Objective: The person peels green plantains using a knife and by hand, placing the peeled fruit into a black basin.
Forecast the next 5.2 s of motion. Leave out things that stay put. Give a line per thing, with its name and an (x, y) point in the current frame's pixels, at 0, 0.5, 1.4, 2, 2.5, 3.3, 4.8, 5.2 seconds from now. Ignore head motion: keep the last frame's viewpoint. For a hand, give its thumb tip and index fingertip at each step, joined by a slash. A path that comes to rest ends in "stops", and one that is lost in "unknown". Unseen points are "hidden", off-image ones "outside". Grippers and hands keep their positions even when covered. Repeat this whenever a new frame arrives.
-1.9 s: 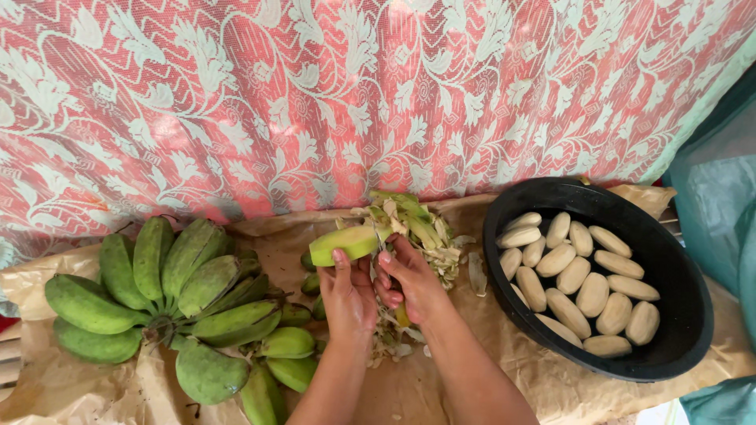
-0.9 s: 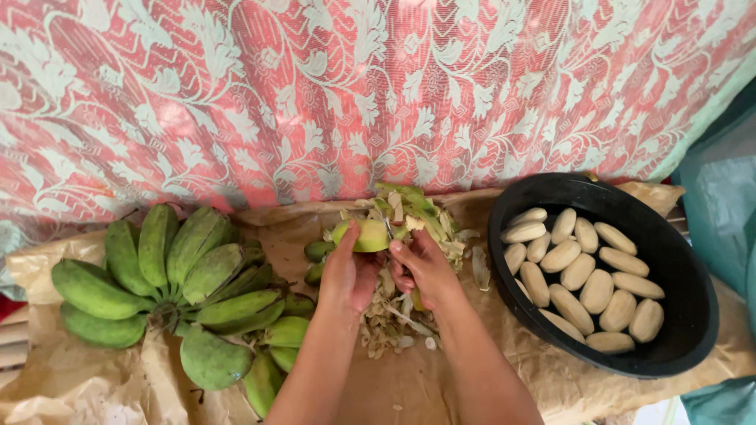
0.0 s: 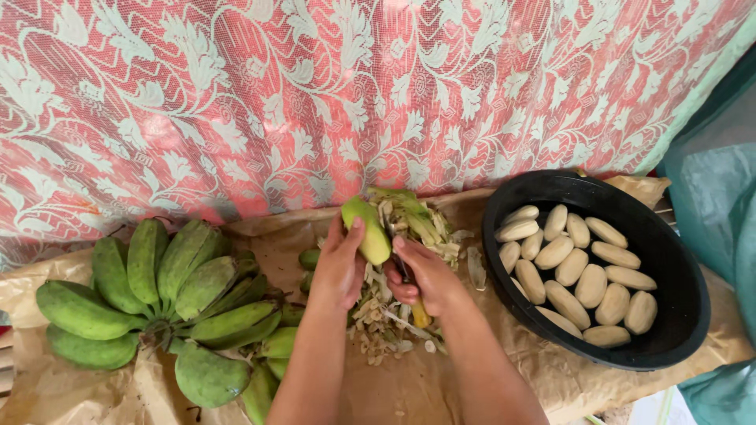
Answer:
plantain: (366, 230) (368, 224) (365, 226) (374, 225) (379, 225) (392, 230) (386, 226) (377, 227)
small knife with yellow handle: (402, 269) (390, 261) (399, 273) (407, 273) (411, 268) (417, 269) stops
left hand: (355, 223)/(356, 205) (355, 214)/(361, 201) (352, 215)/(343, 199) (366, 217)/(362, 195) (381, 225)/(373, 197) (396, 242)/(385, 206) (386, 232)/(380, 202) (364, 221)/(372, 196)
right hand: (396, 237)/(396, 265) (383, 268)/(385, 223) (387, 265)/(382, 227) (398, 255)/(391, 226) (411, 245)/(399, 228) (418, 242)/(407, 225) (410, 248)/(403, 225) (423, 243)/(401, 223)

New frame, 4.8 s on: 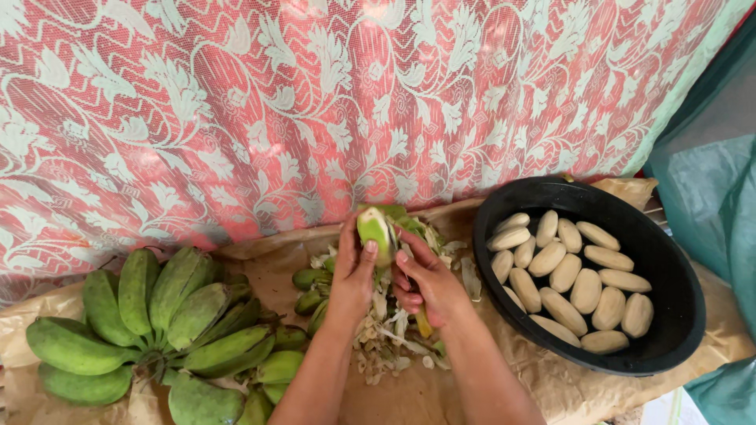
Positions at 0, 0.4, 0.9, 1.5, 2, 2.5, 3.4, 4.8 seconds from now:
plantain: (374, 234) (366, 234) (347, 230) (352, 233) (356, 233) (358, 244) (370, 244) (353, 231)
small knife with yellow handle: (406, 274) (410, 271) (380, 266) (394, 274) (399, 275) (398, 285) (403, 275) (393, 279)
left hand: (374, 240)/(367, 210) (351, 230)/(359, 204) (330, 224)/(334, 205) (342, 226)/(344, 200) (347, 233)/(347, 204) (356, 250)/(349, 213) (369, 246)/(367, 212) (353, 231)/(337, 206)
right hand: (400, 254)/(393, 231) (413, 248)/(390, 229) (371, 274)/(374, 231) (384, 266)/(378, 233) (391, 263)/(386, 237) (397, 264)/(409, 273) (394, 253)/(386, 234) (382, 268)/(379, 239)

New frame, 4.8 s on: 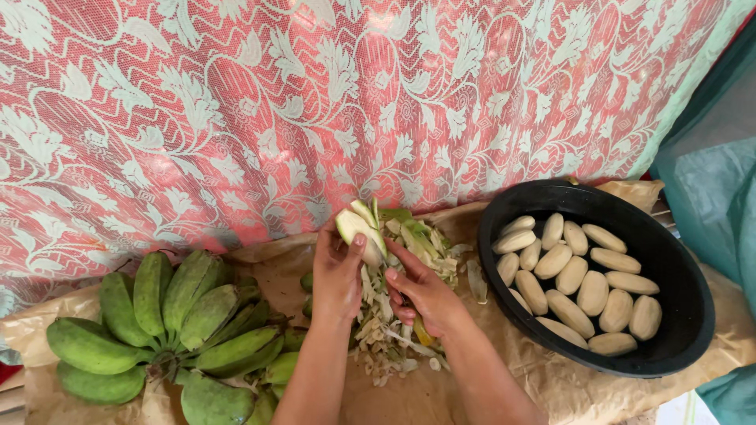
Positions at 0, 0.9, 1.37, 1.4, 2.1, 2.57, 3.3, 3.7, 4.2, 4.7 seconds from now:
plantain: (360, 236) (361, 235) (353, 243) (352, 245) (328, 228) (343, 231) (350, 233) (348, 235) (364, 240) (370, 244)
small knife with yellow handle: (400, 283) (396, 283) (392, 282) (393, 285) (396, 264) (371, 277) (386, 274) (392, 283) (399, 281) (405, 281)
left hand: (361, 237)/(345, 212) (366, 242)/(352, 213) (353, 250)/(348, 213) (352, 251)/(348, 214) (308, 223)/(315, 204) (326, 228)/(325, 208) (337, 230)/(338, 205) (334, 229)/(339, 206) (360, 235)/(360, 207) (371, 242)/(367, 216)
right hand: (389, 273)/(387, 244) (390, 265)/(381, 244) (397, 270)/(378, 252) (397, 271)/(377, 253) (385, 264)/(394, 226) (360, 288)/(371, 235) (375, 271)/(374, 237) (385, 272)/(379, 243) (397, 262)/(384, 245) (396, 259)/(395, 233)

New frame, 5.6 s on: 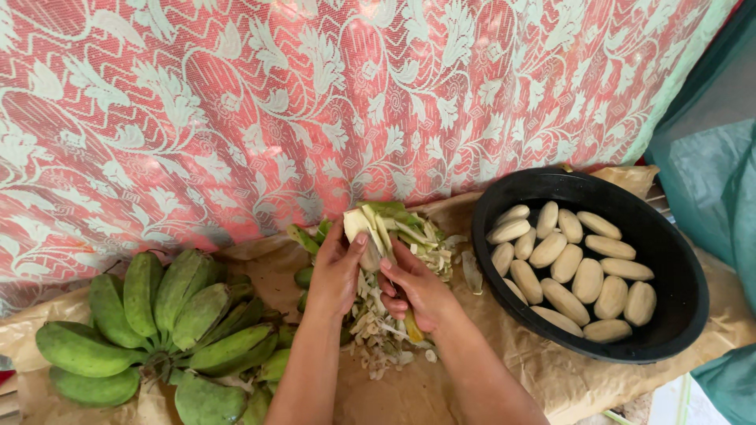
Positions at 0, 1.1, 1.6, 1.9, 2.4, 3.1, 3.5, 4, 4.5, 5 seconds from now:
plantain: (360, 236) (356, 237) (342, 232) (347, 230) (345, 241) (357, 238) (356, 239) (351, 240) (329, 230) (363, 240)
small knife with yellow handle: (393, 283) (400, 277) (390, 281) (389, 280) (392, 287) (397, 283) (398, 284) (396, 287) (410, 280) (408, 287)
left hand: (362, 235)/(357, 211) (350, 235)/(344, 209) (334, 227)/(323, 210) (335, 226)/(334, 201) (330, 239)/(336, 207) (364, 242)/(352, 214) (361, 244)/(353, 214) (354, 247)/(344, 210) (339, 236)/(318, 213) (374, 253)/(358, 225)
right hand: (383, 261)/(377, 237) (396, 252)/(380, 247) (380, 263)/(373, 240) (382, 267)/(368, 241) (387, 265)/(377, 261) (387, 259)/(391, 266) (389, 261)/(388, 264) (387, 265)/(377, 263) (397, 273)/(389, 241) (400, 268)/(388, 232)

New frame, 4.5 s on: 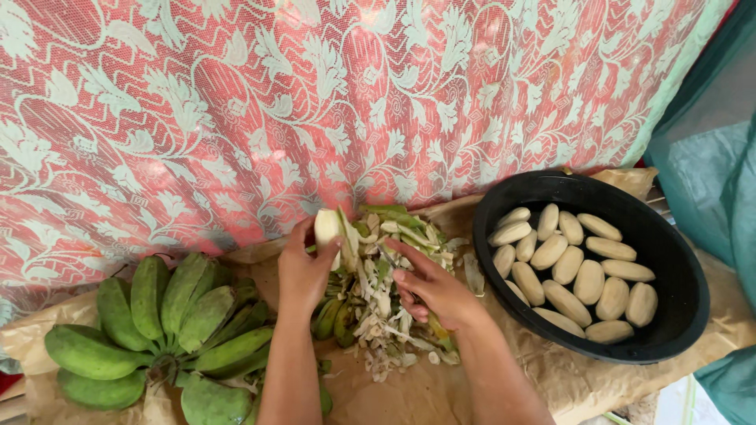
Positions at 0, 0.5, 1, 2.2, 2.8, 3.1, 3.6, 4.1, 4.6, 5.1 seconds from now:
plantain: (327, 234) (360, 243) (370, 247) (353, 244) (355, 247) (356, 245) (366, 246) (369, 247) (368, 237) (371, 244)
small knife with yellow handle: (408, 281) (406, 287) (401, 285) (379, 265) (397, 279) (400, 272) (397, 274) (404, 274) (398, 280) (410, 275)
left hand: (338, 239)/(316, 217) (372, 255)/(356, 227) (378, 262)/(365, 230) (354, 262)/(350, 227) (358, 263)/(355, 231) (361, 263)/(357, 229) (365, 253)/(363, 222) (371, 261)/(370, 227) (368, 247)/(364, 221) (371, 257)/(366, 227)
right hand: (394, 274)/(386, 243) (397, 268)/(385, 235) (394, 261)/(384, 237) (372, 273)/(372, 230) (385, 257)/(372, 238) (401, 246)/(391, 241) (387, 256)/(384, 223) (400, 249)/(382, 237) (387, 258)/(381, 229) (409, 247)/(388, 238)

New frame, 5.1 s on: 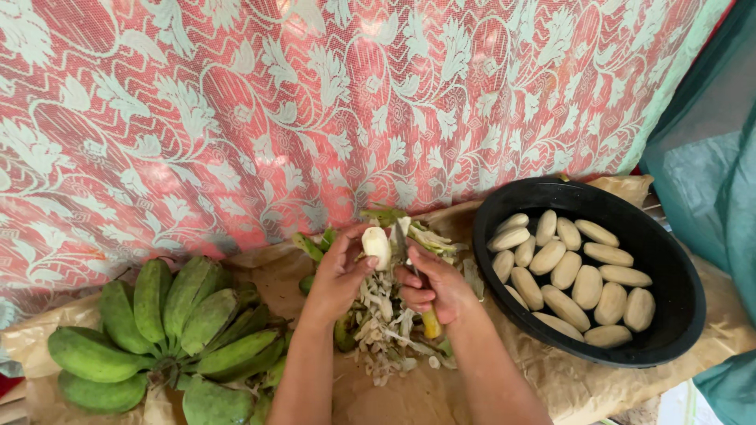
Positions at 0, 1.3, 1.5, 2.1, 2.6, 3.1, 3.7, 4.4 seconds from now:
plantain: (377, 247) (364, 234) (356, 229) (356, 230) (348, 227) (362, 233) (349, 236) (363, 246)
small knife with yellow handle: (415, 277) (415, 273) (402, 280) (403, 282) (401, 263) (393, 267) (407, 264) (389, 265)
left hand: (377, 259)/(372, 230) (357, 244)/(354, 217) (351, 236)/(340, 216) (347, 237)/(339, 211) (332, 231)/(332, 212) (347, 238)/(348, 226) (331, 229)/(342, 210) (350, 235)/(363, 215)
right hand: (413, 250)/(393, 240) (420, 242)/(394, 239) (395, 260)/(385, 235) (392, 263)/(381, 237) (392, 262)/(404, 222) (382, 270)/(393, 229) (398, 253)/(398, 225) (376, 276)/(385, 225)

